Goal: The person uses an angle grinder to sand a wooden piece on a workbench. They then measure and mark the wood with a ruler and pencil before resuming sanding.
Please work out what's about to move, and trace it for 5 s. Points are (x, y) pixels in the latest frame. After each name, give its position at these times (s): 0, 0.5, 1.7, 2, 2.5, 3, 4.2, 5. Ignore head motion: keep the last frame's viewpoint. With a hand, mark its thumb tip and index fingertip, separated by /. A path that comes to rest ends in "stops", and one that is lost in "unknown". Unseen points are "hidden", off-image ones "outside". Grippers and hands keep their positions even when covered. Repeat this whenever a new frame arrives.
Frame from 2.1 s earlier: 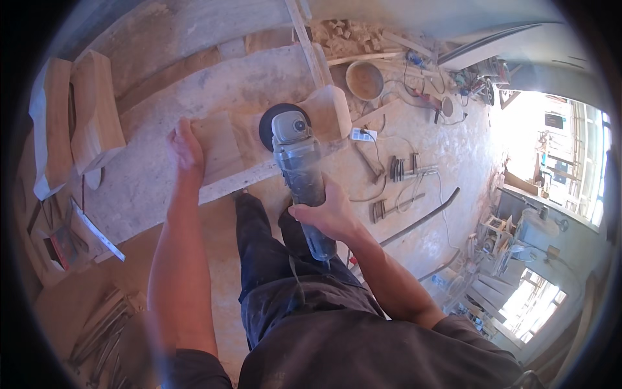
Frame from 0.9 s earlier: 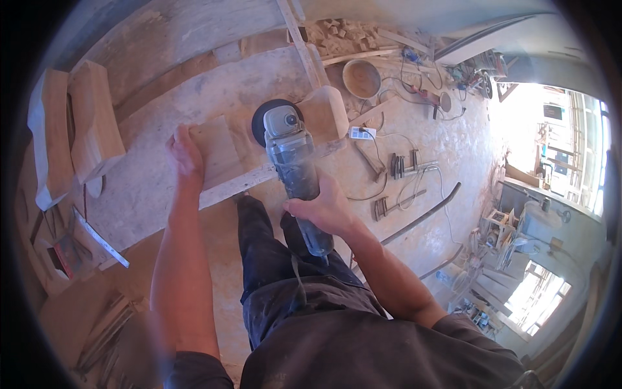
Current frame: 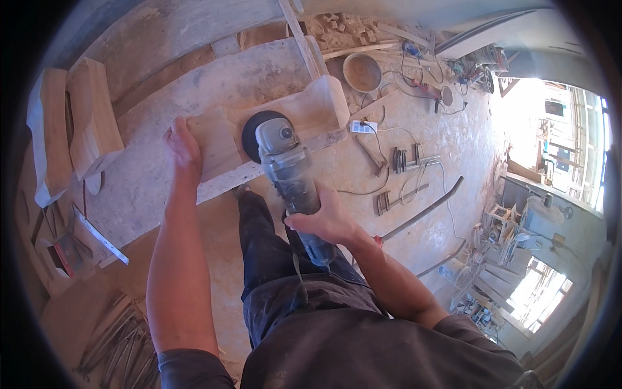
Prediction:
angle grinder with sanding disc: (290, 179) (296, 179) (322, 170) (301, 185) (296, 185) (305, 180) (296, 183) (295, 182)
right hand: (287, 221)/(289, 192) (293, 219)/(296, 193) (309, 207)/(316, 183) (298, 228)/(300, 198) (294, 227)/(295, 198) (301, 219)/(307, 191) (296, 226)/(298, 195) (295, 226)/(294, 194)

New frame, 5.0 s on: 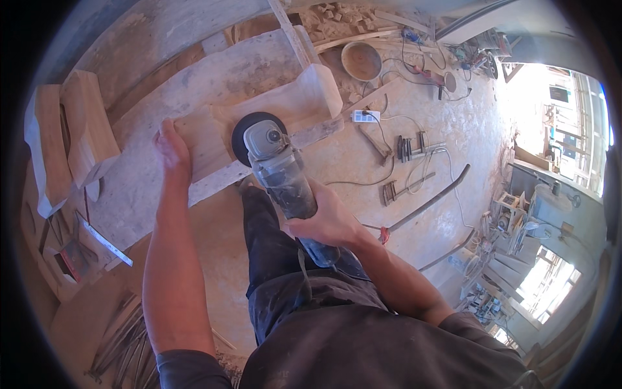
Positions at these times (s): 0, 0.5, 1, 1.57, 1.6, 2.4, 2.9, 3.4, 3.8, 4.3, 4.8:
angle grinder with sanding disc: (282, 179) (314, 166) (379, 199) (214, 210) (213, 207) outside (247, 10) (257, 21) stops
metal try square ruler: (103, 240) (103, 240) (103, 240) (103, 240) (103, 240) (103, 240) (103, 240) (103, 240) (97, 231) (109, 227) (109, 240)
red pencil: (87, 206) (87, 206) (87, 206) (87, 206) (87, 206) (87, 206) (87, 206) (87, 206) (87, 206) (100, 195) (167, 206)
left hand: (166, 120)/(181, 128) (170, 119)/(179, 125) (237, 205)/(246, 191) (215, 191)/(249, 192) (215, 188)/(246, 188) (248, 326)/(246, 324) (257, 295)/(259, 294) (157, 280)/(159, 279) (120, 234)/(105, 233) (133, 235)/(134, 234) (124, 228)/(122, 217)
right hand: (288, 224)/(288, 190) (307, 206)/(316, 178) (359, 238)/(349, 208) (249, 258)/(231, 206) (247, 257)/(228, 205) (293, 25)/outside (271, 39)/(248, 20) (270, 41)/(258, 9) (120, 219)/(113, 198) (112, 207)/(110, 190) (174, 199)/(182, 204)

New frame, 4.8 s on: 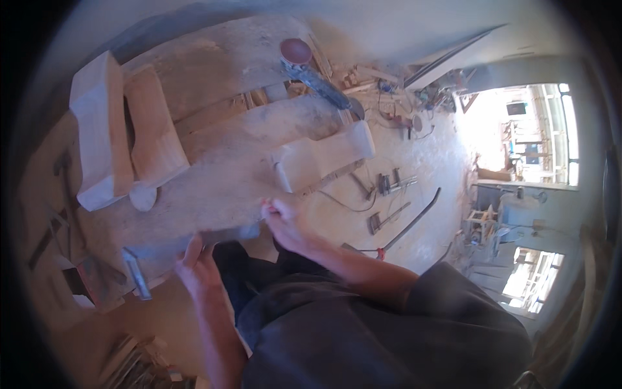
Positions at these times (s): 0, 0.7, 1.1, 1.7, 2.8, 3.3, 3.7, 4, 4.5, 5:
metal try square ruler: (190, 243) (248, 186) (253, 181) (255, 187) (253, 190) (263, 201) (263, 201) (267, 199) (261, 189) (240, 165)
red pencil: (270, 207) (302, 174) (310, 172) (340, 174) (336, 206) (337, 205) (339, 197) (349, 192) (359, 185) (348, 160)
left hand: (195, 236)/(188, 228) (251, 178)/(247, 172) (261, 172)/(256, 171) (267, 177)/(257, 176) (261, 177)/(251, 176) (269, 189)/(259, 187) (269, 189)/(259, 186) (271, 187)/(265, 194) (263, 178)/(257, 185) (248, 154)/(234, 146)
right hand: (262, 207)/(266, 213) (306, 183)/(295, 161) (314, 181)/(303, 162) (326, 181)/(319, 174) (328, 215)/(321, 210) (327, 214)/(322, 206) (327, 207)/(322, 202) (332, 201)/(326, 206) (347, 183)/(337, 194) (331, 167)/(329, 157)

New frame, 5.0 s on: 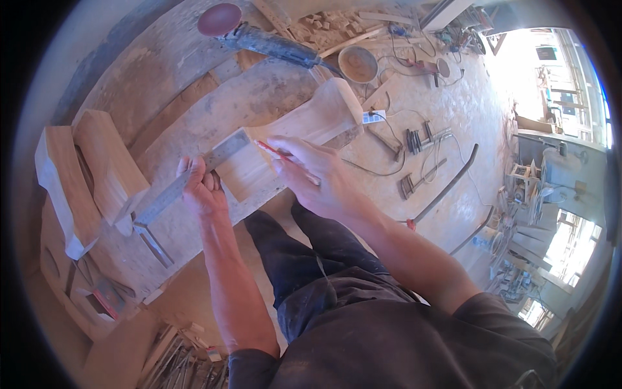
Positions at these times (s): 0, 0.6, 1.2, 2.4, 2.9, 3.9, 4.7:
metal try square ruler: (188, 178) (188, 177) (213, 223) (210, 144) (231, 139) (233, 136) (235, 135)
red pencil: (285, 159) (271, 154) (293, 203) hidden (256, 234) (280, 236) (302, 188)
left hand: (199, 159)/(186, 153) (199, 158)/(186, 151) (230, 202)/(214, 193) (249, 226)/(248, 231) (252, 214)/(244, 195) (253, 209)/(260, 202) (252, 210)/(260, 204)
right hand: (276, 166)/(275, 150) (262, 162)/(259, 145) (285, 214)/(282, 194) (290, 220)/(276, 219) (257, 192)/(254, 200) (278, 191)/(269, 201) (323, 192)/(303, 193)

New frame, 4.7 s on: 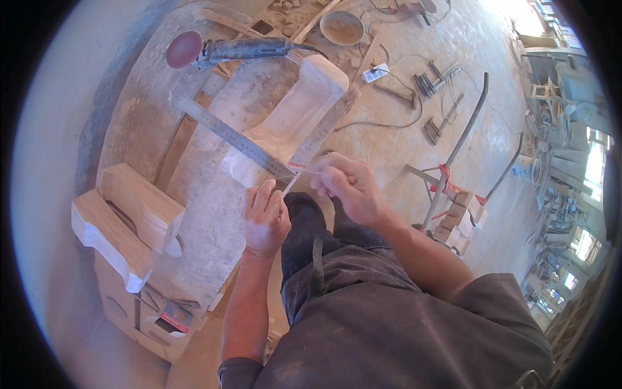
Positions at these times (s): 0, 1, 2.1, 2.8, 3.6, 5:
metal try square ruler: (238, 141) (230, 136) (215, 206) (217, 245) (256, 221) (258, 214)
red pencil: (306, 169) (262, 149) (357, 63) (359, 92) (312, 189) (314, 190)
left hand: (276, 200)/(280, 193) (275, 197)/(279, 194) (255, 252)/(255, 237) (244, 265)/(228, 262) (229, 268)/(229, 264) (227, 256)/(228, 251)
right hand: (325, 168)/(310, 173) (280, 169)/(268, 152) (340, 90)/(345, 63) (357, 101)/(352, 97) (290, 170)/(291, 177) (292, 167)/(293, 173)

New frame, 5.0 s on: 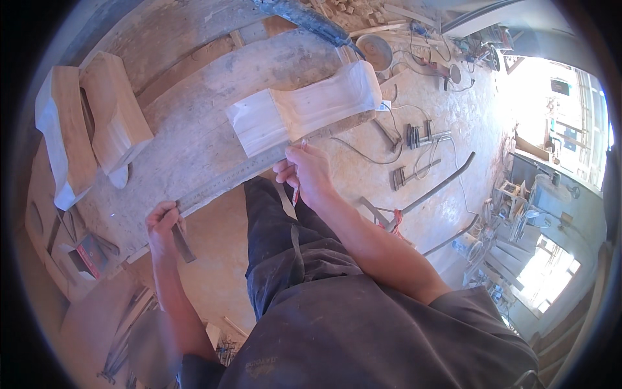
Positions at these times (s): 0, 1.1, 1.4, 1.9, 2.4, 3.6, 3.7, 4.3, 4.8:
metal try square ruler: (228, 179) (231, 174) (231, 173) (223, 179) (223, 178) (222, 174) (223, 174) (244, 178) (238, 133)
red pencil: (297, 180) (298, 176) (304, 199) (319, 193) (330, 177) (310, 164) (310, 163) hidden hidden
left hand: (174, 209)/(176, 204) (250, 176)/(241, 163) (251, 176)/(242, 161) (249, 175)/(240, 165) (247, 174)/(239, 160) (245, 173)/(237, 156) (245, 173)/(238, 156) (220, 153)/(238, 141) (241, 144)/(238, 136)
right hand: (287, 149)/(285, 154) (286, 148)/(281, 155) (293, 156)/(287, 162) (338, 162)/(316, 178) (327, 183)/(324, 174) (315, 178)/(312, 163) (315, 177)/(312, 164) (283, 214)/(276, 208) (276, 185)/(274, 186)

